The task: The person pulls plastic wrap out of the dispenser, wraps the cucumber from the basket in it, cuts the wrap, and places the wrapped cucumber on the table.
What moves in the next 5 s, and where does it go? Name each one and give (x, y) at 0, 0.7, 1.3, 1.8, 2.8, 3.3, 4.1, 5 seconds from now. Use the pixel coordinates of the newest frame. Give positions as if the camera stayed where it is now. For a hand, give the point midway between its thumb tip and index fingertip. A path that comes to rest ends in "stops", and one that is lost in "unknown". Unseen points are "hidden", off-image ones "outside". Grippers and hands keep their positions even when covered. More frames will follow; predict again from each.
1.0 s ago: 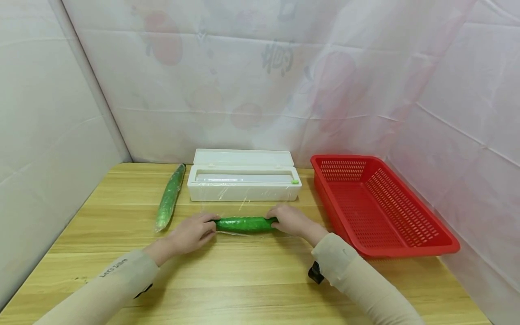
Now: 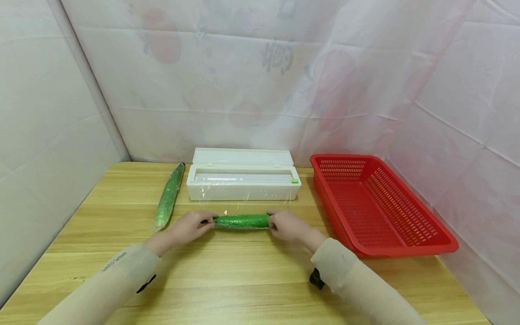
green cucumber: (241, 221) (241, 219) (241, 221) (242, 220) (244, 217) (244, 216) (245, 214) (245, 208)
left hand: (223, 224) (220, 218) (218, 217) (222, 201) (251, 222) (248, 215) (250, 213) (246, 211)
right hand: (280, 231) (280, 226) (278, 225) (280, 222) (275, 214) (276, 215) (271, 216) (269, 210)

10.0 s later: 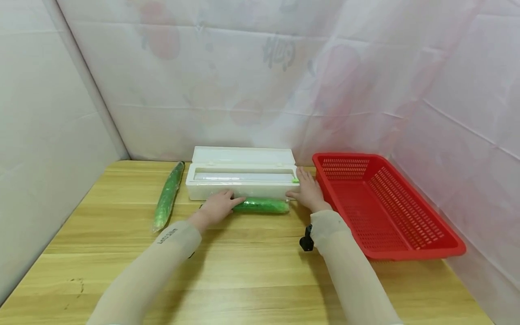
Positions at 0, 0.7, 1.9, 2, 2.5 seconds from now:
small green cutter slider: (296, 181) (296, 181) (295, 183) (295, 184) (281, 181)
left hand: (247, 206) (253, 204) (302, 188) (301, 187) (290, 182)

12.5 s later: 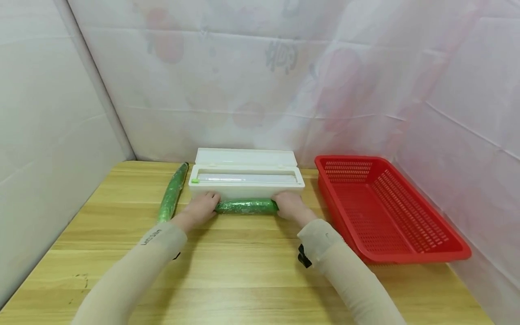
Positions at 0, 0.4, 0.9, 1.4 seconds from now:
green cucumber: (246, 207) (247, 207) (242, 187) (244, 171)
clear plastic wrap sheet: (246, 207) (247, 207) (242, 187) (244, 171)
left hand: (223, 208) (222, 207) (212, 173) (213, 154)
right hand: (285, 209) (285, 204) (282, 196) (286, 175)

